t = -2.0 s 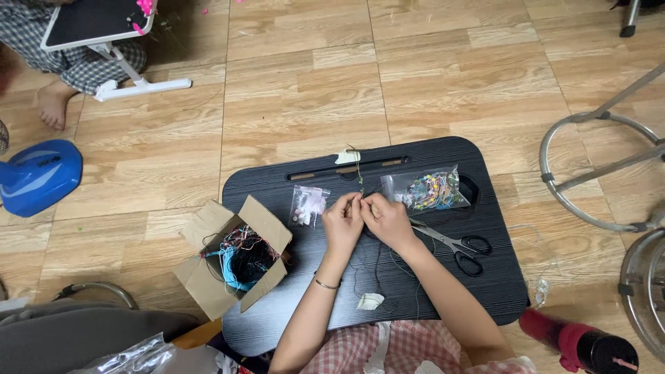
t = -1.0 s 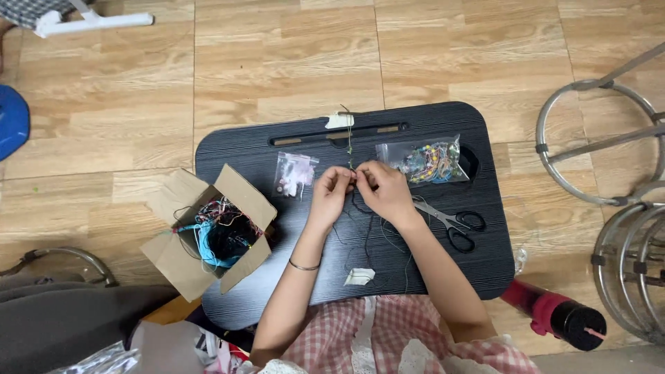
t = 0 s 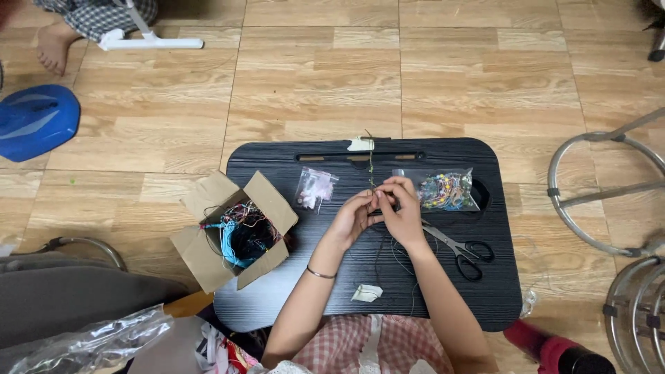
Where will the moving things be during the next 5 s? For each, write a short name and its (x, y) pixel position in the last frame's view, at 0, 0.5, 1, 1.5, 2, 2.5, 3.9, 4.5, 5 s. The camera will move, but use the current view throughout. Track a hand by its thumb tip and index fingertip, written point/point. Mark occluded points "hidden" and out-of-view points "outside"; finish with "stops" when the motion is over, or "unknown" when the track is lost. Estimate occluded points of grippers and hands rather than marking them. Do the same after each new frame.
left hand: (372, 194)/(374, 206) (372, 200)/(378, 210) (369, 202)/(378, 210) (369, 202)/(375, 213) (369, 202)/(375, 213) (373, 210)/(369, 216) (365, 204)/(365, 211) (363, 204)/(364, 211) (367, 212)/(368, 219)
right hand: (381, 191)/(378, 189) (385, 190)/(380, 192) (384, 191)/(378, 190) (377, 194)/(373, 193) (390, 190)/(383, 194) (379, 203)/(369, 197) (389, 213)/(408, 225) (501, 200)/(486, 222) (504, 180)/(487, 172)

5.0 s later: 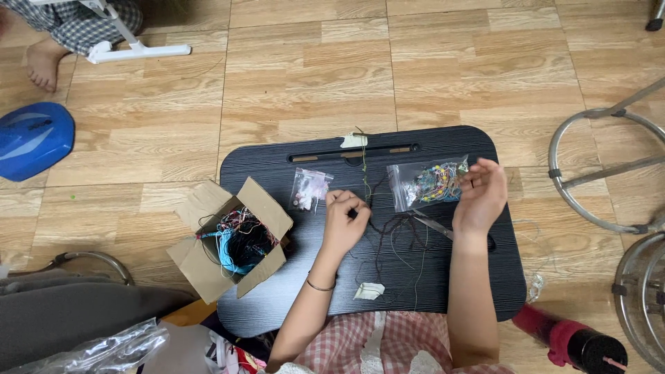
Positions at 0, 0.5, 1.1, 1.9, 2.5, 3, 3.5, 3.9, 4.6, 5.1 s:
left hand: (364, 210)/(365, 217) (368, 216)/(365, 225) (370, 222)/(367, 231) (372, 222)/(372, 232) (364, 200)/(368, 201) (367, 199)/(368, 195) (367, 197)/(371, 197) stops
right hand: (500, 168)/(482, 161) (467, 184)/(513, 171) (449, 180)/(428, 205) (369, 197)/(369, 183) (368, 203)/(374, 174) (371, 204)/(373, 173) (380, 192)/(375, 188) (381, 182)/(375, 177) (381, 157)/(376, 152) (387, 151)/(385, 158)

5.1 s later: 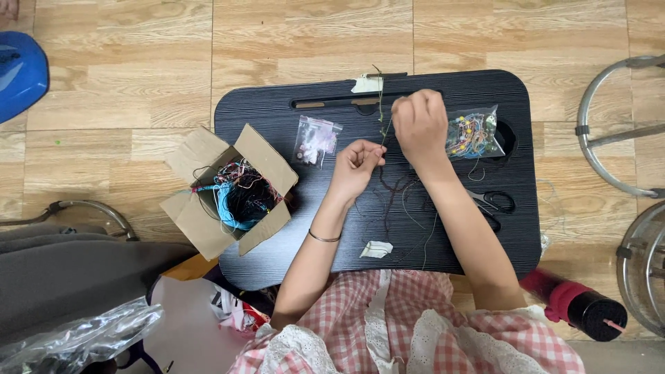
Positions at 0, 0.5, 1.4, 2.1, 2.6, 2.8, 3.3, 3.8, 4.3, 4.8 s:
left hand: (380, 150)/(386, 146) (378, 151)/(383, 137) (383, 150)/(392, 148) (385, 156)/(391, 165) (386, 162)/(387, 159) (388, 164)/(390, 163) (387, 164)/(388, 166) (387, 163)/(388, 164) stops
right hand: (405, 98)/(402, 106) (417, 137)/(405, 145) (400, 121)/(400, 123) (403, 144)/(394, 145) (397, 152)/(387, 144) (398, 155)/(388, 147) (393, 155)/(383, 155) (400, 148)/(394, 158) (400, 177)/(426, 185) (529, 153)/(513, 175)

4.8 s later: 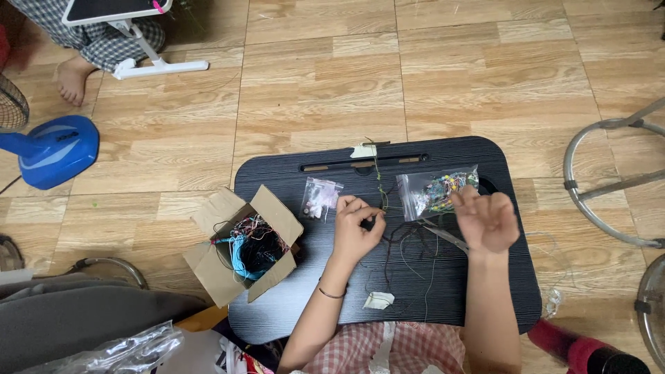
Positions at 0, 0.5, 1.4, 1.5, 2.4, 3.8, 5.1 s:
green and brown knotted cord bracelet: (383, 206) (383, 208) (384, 202) (384, 203) (386, 201) (384, 203) (377, 191)
left hand: (381, 217)/(382, 216) (384, 220)/(389, 226) (393, 230)/(394, 234) (392, 230)/(393, 234) (390, 218)/(389, 208) (384, 221)/(389, 210) (378, 198)/(387, 193)
right hand: (507, 205)/(498, 225) (533, 180)/(519, 202) (387, 207)/(381, 202) (385, 211)/(381, 211) (387, 212)/(386, 216) (400, 181)/(398, 180) (406, 194)/(404, 194)

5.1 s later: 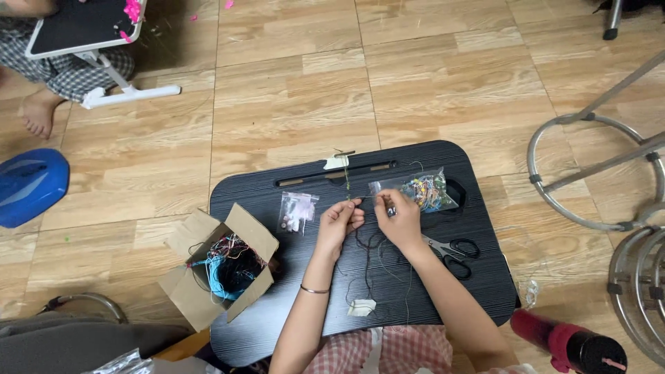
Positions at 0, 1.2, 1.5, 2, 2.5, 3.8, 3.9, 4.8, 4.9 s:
right hand: (377, 199)/(375, 199) outside/(411, 369) (362, 209)/(358, 195) (363, 197)/(361, 192) (368, 192)/(368, 193) (365, 205)/(363, 205) stops

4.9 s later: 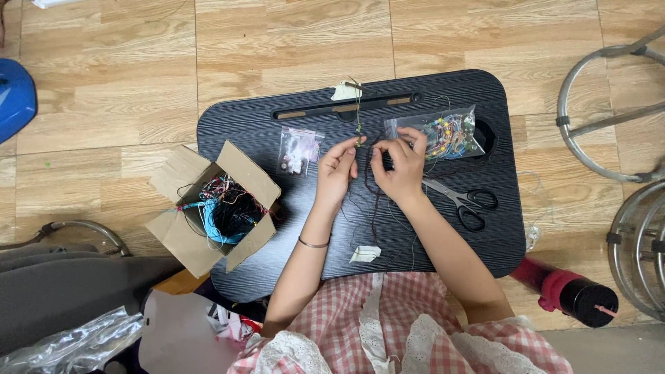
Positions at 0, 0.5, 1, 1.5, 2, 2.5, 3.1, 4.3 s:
left hand: (353, 146)/(362, 132) (354, 146)/(365, 135) (356, 148)/(366, 136) (357, 151)/(364, 140) (353, 152)/(364, 145) (358, 157)/(362, 164) (376, 169)/(379, 171) (370, 168)/(372, 164)

